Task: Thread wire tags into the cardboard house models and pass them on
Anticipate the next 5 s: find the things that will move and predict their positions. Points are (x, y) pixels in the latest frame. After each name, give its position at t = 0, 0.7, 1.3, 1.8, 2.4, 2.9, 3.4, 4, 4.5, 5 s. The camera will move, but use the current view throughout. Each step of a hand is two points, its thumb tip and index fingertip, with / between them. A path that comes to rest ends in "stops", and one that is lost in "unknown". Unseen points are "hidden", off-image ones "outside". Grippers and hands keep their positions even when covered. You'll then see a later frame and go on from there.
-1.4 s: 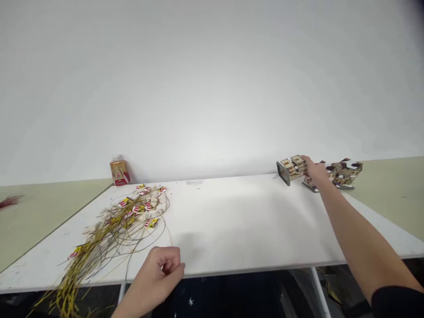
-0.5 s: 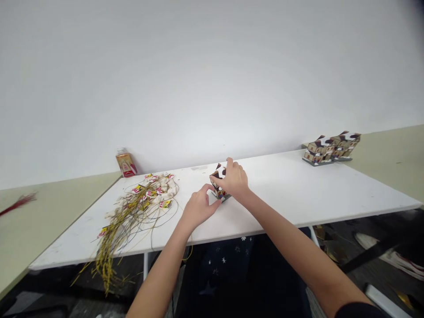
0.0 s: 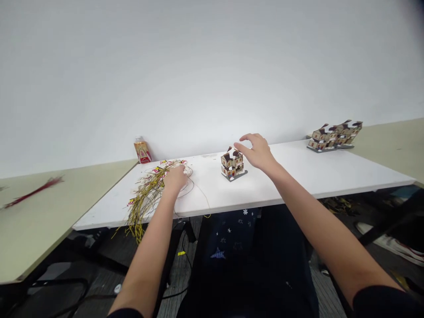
wire with yellow and red tag: (182, 165) (201, 153) (211, 142) (216, 148) (211, 152) (218, 155) (216, 157) stops
left hand: (186, 176)/(185, 171) (194, 156)/(194, 152) (206, 147)/(206, 143) (216, 151)/(216, 150) (212, 156)/(210, 153) (232, 166)/(218, 155) unknown
right hand: (236, 143)/(240, 143) (218, 164)/(217, 161) (236, 163)/(240, 165) (254, 169)/(255, 168) (251, 162)/(250, 162) (249, 159)/(248, 160) (242, 161)/(241, 161) (239, 168)/(238, 172) (239, 173)/(239, 168) (245, 171)/(243, 163)

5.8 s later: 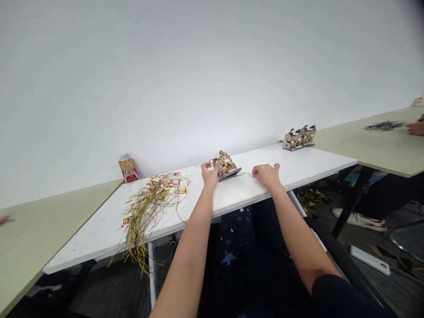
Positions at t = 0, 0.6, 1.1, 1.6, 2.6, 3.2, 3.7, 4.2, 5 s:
wire with yellow and red tag: (211, 163) (212, 167) (212, 167) (212, 167) (215, 164) (217, 163) (219, 162) (244, 166) (240, 171)
right hand: (257, 173)/(254, 176) (269, 170)/(273, 143) unknown

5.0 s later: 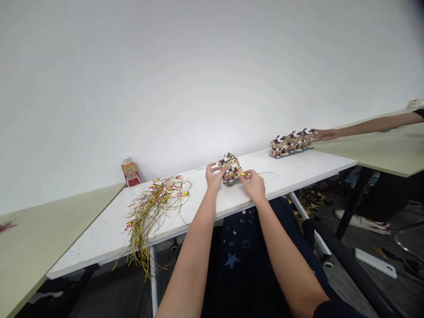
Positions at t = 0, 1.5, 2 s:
left hand: (227, 167)/(216, 164) (229, 170)/(224, 167) (234, 172)/(225, 166)
right hand: (241, 176)/(244, 174) (236, 175)/(239, 171) (235, 175)/(236, 172)

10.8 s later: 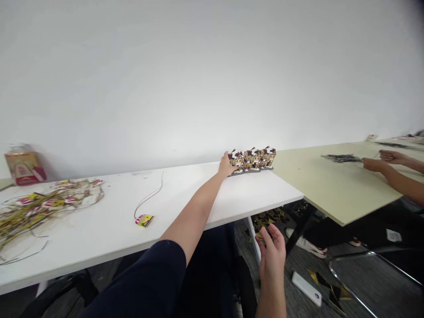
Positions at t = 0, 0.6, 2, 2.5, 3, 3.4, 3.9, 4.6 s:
cardboard house model: (236, 162) (175, 158) (119, 180) (120, 180) (122, 180) (121, 180) (121, 181) (126, 182)
wire with yellow and red tag: (144, 219) (144, 219) (144, 219) (145, 225) (138, 229) (142, 228) (120, 234) (104, 218)
left hand: (237, 167)/(227, 151) (180, 161)/(163, 145) (124, 174)/(112, 181) unknown
right hand: (263, 228)/(269, 226) (242, 229)/(249, 223) (163, 189)/(171, 179) (164, 188)/(167, 179) (162, 178)/(165, 180) (164, 195)/(167, 189) (164, 164)/(163, 169) (147, 157)/(157, 164)

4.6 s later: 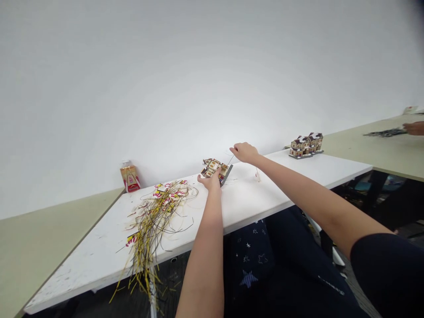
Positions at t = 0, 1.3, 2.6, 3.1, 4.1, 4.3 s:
cardboard house model: (216, 170) (218, 171) (224, 171) stops
wire with yellow and red tag: (257, 175) (257, 180) (255, 173) (243, 193) (245, 182) (246, 183)
left hand: (220, 167)/(199, 174) (223, 167)/(201, 173) (230, 171)/(208, 168) stops
right hand: (231, 147)/(236, 154) (227, 159)/(233, 157) (234, 183)/(232, 178) (238, 179)/(234, 178) (266, 177)/(269, 182) (266, 176)/(268, 181)

